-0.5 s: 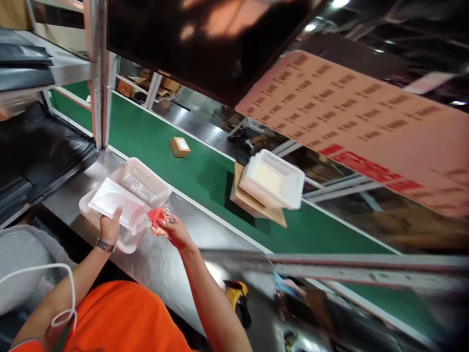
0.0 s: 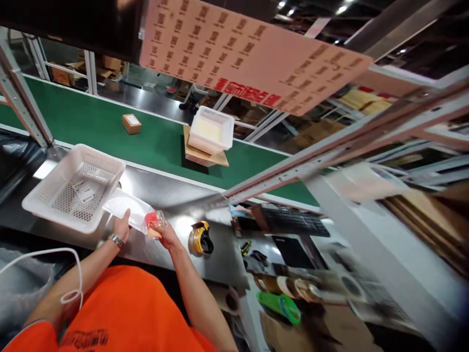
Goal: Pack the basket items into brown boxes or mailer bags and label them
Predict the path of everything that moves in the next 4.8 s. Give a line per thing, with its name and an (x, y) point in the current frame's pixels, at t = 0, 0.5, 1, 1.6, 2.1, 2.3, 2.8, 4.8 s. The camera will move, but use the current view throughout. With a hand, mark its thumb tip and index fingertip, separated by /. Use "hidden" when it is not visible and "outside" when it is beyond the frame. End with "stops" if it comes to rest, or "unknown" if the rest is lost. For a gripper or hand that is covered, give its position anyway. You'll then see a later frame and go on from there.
white mailer bag: (128, 209) (141, 231) (140, 230) (144, 226) (147, 224) (147, 223) (141, 235) (143, 232)
small red packet: (151, 219) (157, 230) (162, 240) hidden hidden hidden hidden hidden
small olive-gold packet: (160, 217) (168, 227) (173, 234) (173, 236) (178, 233) (167, 237) (164, 239) hidden
small orange packet: (154, 233) (165, 243) (175, 253) (183, 251) (183, 251) (183, 251) hidden (170, 242)
left hand: (126, 206)/(126, 207) (150, 246)/(147, 250) (151, 240)/(148, 237) (153, 238)/(152, 241) (154, 233)/(151, 236) (155, 231)/(153, 234) (154, 237)/(157, 236) (158, 239)/(160, 240)

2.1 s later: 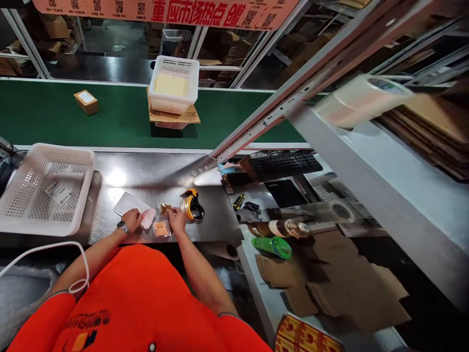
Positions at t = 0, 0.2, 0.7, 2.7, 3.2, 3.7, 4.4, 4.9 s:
white mailer bag: (133, 208) (134, 208) (131, 220) (132, 217) (148, 214) (139, 211) (133, 205) (135, 210)
small olive-gold packet: (166, 209) (154, 216) (150, 219) hidden hidden hidden hidden hidden
small orange packet: (161, 229) (161, 229) hidden (149, 224) hidden hidden hidden hidden
left hand: (142, 215)/(140, 219) (143, 213)/(142, 217) (143, 218)/(147, 217) (147, 220)/(148, 220) (148, 208)/(150, 206) (139, 210)/(142, 213) (145, 215)/(146, 218) (147, 206)/(145, 212)
right hand: (168, 210)/(169, 210) (158, 216)/(160, 216) (147, 219)/(151, 221) (150, 220)/(155, 222) unknown

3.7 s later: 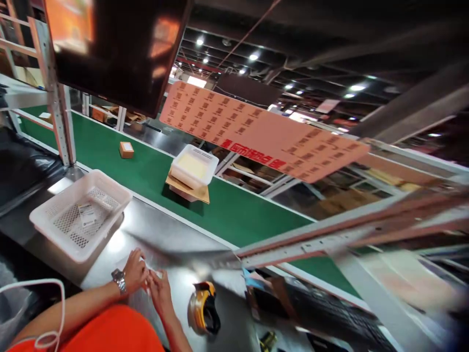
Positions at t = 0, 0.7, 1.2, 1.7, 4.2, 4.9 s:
white mailer bag: (147, 270) (142, 259) (141, 266) (137, 268) (141, 264) (140, 285)
left hand: (146, 270)/(147, 274) (152, 279)/(152, 284) (157, 270)/(152, 275) (150, 276)/(145, 279) (155, 281)/(154, 260) (152, 287)/(153, 265)
right hand: (145, 274)/(145, 279) (156, 272)/(157, 270) (155, 278)/(155, 271) (155, 279)/(156, 279) unknown

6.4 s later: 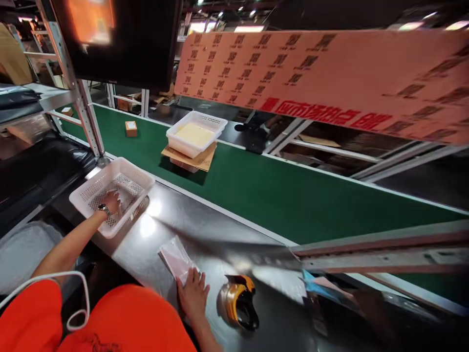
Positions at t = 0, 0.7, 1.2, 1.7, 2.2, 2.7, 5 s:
white mailer bag: (178, 261) (181, 256) (179, 254) (179, 254) (179, 254) (179, 254) (169, 255)
white shipping label: (119, 200) (120, 197) (127, 196) (165, 233) (172, 241) (184, 252) (181, 263)
left hand: (120, 202)/(119, 195) (122, 205)/(121, 196) (132, 205)/(133, 201) (167, 249)/(167, 244) (176, 251)/(176, 249) (186, 262)/(184, 262) (169, 275)/(172, 270)
right hand: (181, 279)/(190, 269) (164, 241)/(166, 236) (151, 240)/(151, 238) (168, 243)/(164, 250) (181, 265)/(176, 263) (192, 277)/(186, 274) (185, 273)/(184, 276)

